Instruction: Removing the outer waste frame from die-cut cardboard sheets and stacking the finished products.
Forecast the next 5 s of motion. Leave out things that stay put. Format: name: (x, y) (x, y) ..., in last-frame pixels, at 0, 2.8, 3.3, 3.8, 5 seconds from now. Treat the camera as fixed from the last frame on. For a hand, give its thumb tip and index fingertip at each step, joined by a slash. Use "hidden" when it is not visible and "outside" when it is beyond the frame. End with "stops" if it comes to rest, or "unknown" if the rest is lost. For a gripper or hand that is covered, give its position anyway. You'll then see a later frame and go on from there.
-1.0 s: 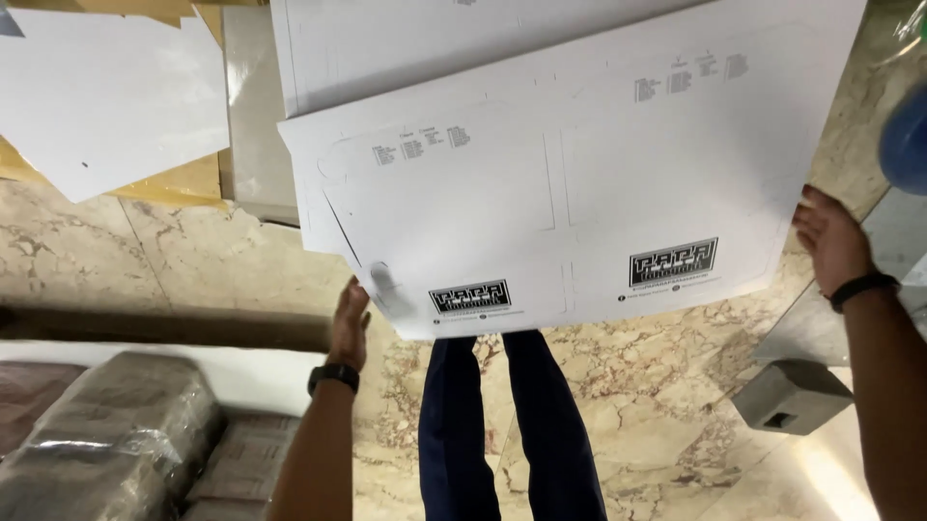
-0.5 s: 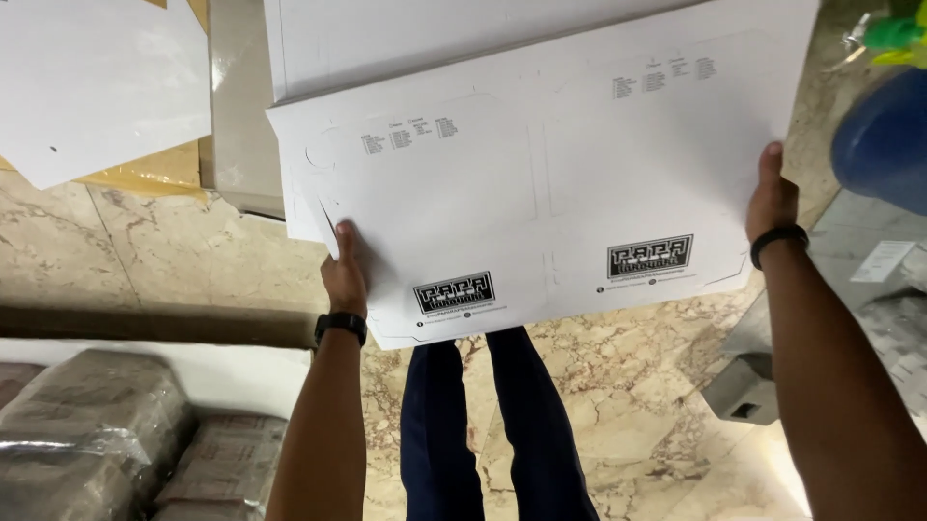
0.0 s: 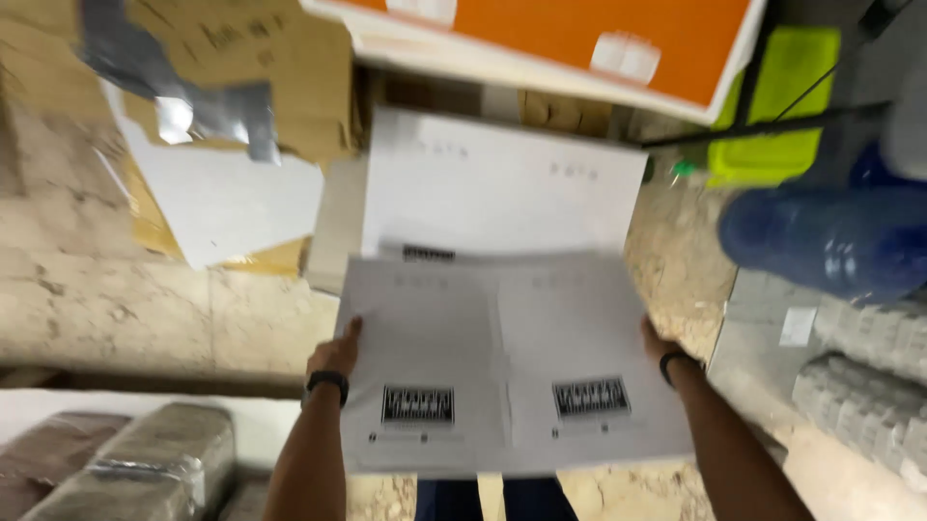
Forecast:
stack of white printed die-cut cardboard sheets: (504, 362) outside outside outside outside
right hand: (647, 314)/(661, 317) outside outside outside outside

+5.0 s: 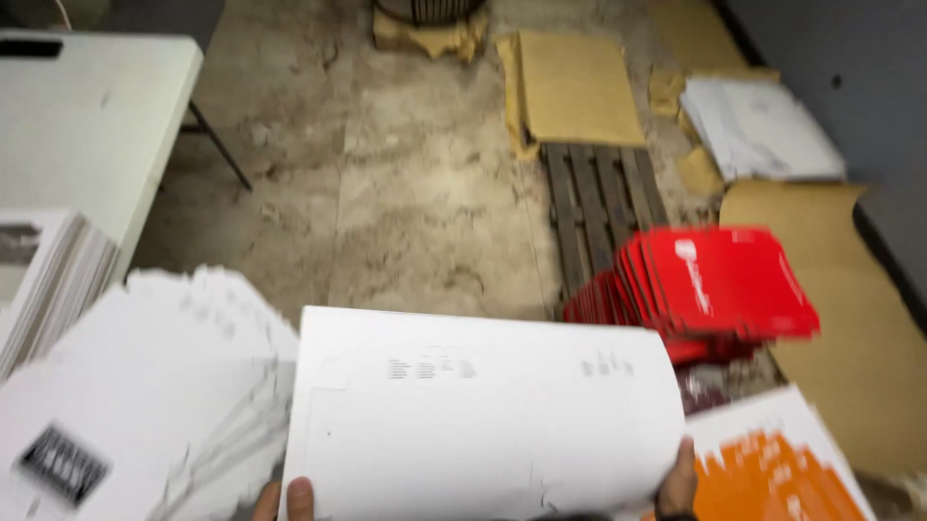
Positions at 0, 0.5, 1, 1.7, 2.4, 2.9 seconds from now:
stack of white printed die-cut cardboard sheets: (492, 427) (454, 181) (318, 78) (174, 101) (118, 120) (90, 138)

